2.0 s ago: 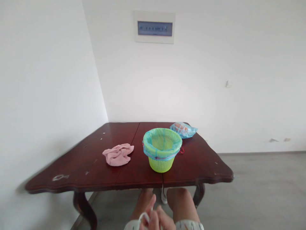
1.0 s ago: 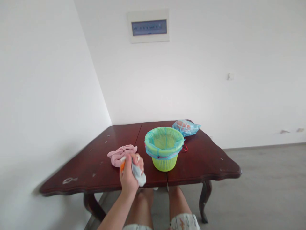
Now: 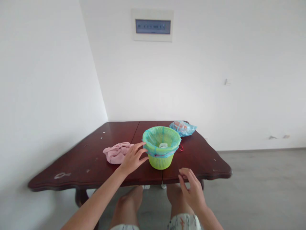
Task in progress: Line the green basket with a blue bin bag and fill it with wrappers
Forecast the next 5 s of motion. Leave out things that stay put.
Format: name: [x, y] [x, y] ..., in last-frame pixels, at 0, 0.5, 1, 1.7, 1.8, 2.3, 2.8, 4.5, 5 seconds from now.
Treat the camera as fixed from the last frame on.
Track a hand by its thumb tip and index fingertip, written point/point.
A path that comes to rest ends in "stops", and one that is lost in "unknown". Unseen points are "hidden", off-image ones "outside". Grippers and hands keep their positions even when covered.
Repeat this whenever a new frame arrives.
blue bin bag with red drawstring: [162, 141] [161, 140] [160, 138] [164, 137] [163, 136] [163, 136] [162, 135] [163, 144] [168, 144]
left hand: [147, 155]/[147, 151] [151, 151]/[152, 151] [156, 141]/[154, 143] [145, 133]/[140, 136] [144, 125]/[141, 131] [141, 127]/[141, 124] [151, 116]/[148, 117] [125, 131]/[127, 141] [137, 133]/[135, 135]
right hand: [181, 178]/[178, 175] [164, 155]/[162, 153] [168, 146]/[166, 148] [183, 132]/[185, 134] [181, 125]/[182, 127] [181, 128]/[185, 126] [174, 116]/[175, 118] [207, 142]/[209, 150] [199, 134]/[202, 143]

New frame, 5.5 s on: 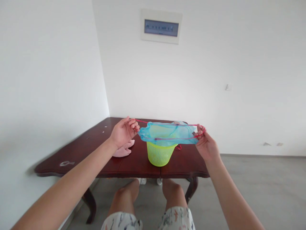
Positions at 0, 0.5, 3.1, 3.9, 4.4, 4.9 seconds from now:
blue bin bag with red drawstring: [168, 134] [168, 131] [167, 137] [170, 131] [164, 145] [164, 144]
left hand: [133, 117]/[131, 126] [144, 124]/[144, 106] [156, 109]/[162, 117] [147, 104]/[149, 100] [187, 148]/[181, 121] unknown
right hand: [202, 130]/[202, 130] [201, 123]/[192, 117] [191, 141]/[191, 127] [221, 120]/[206, 113] [169, 111]/[168, 121] [169, 124]/[168, 119]

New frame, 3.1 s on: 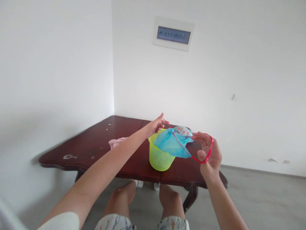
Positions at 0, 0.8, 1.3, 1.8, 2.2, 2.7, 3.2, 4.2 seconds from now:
blue bin bag with red drawstring: [173, 142] [178, 136] [171, 151] [172, 149] [170, 150] [171, 148] [177, 158] [166, 150]
left hand: [164, 112]/[168, 121] [158, 107]/[159, 104] [194, 156]/[189, 127] unknown
right hand: [200, 150]/[199, 135] [231, 132]/[215, 122] [180, 117]/[177, 127] [179, 130]/[178, 125] [184, 132]/[186, 142] [181, 151]/[178, 150] [177, 142]/[171, 144] [168, 161]/[169, 147]

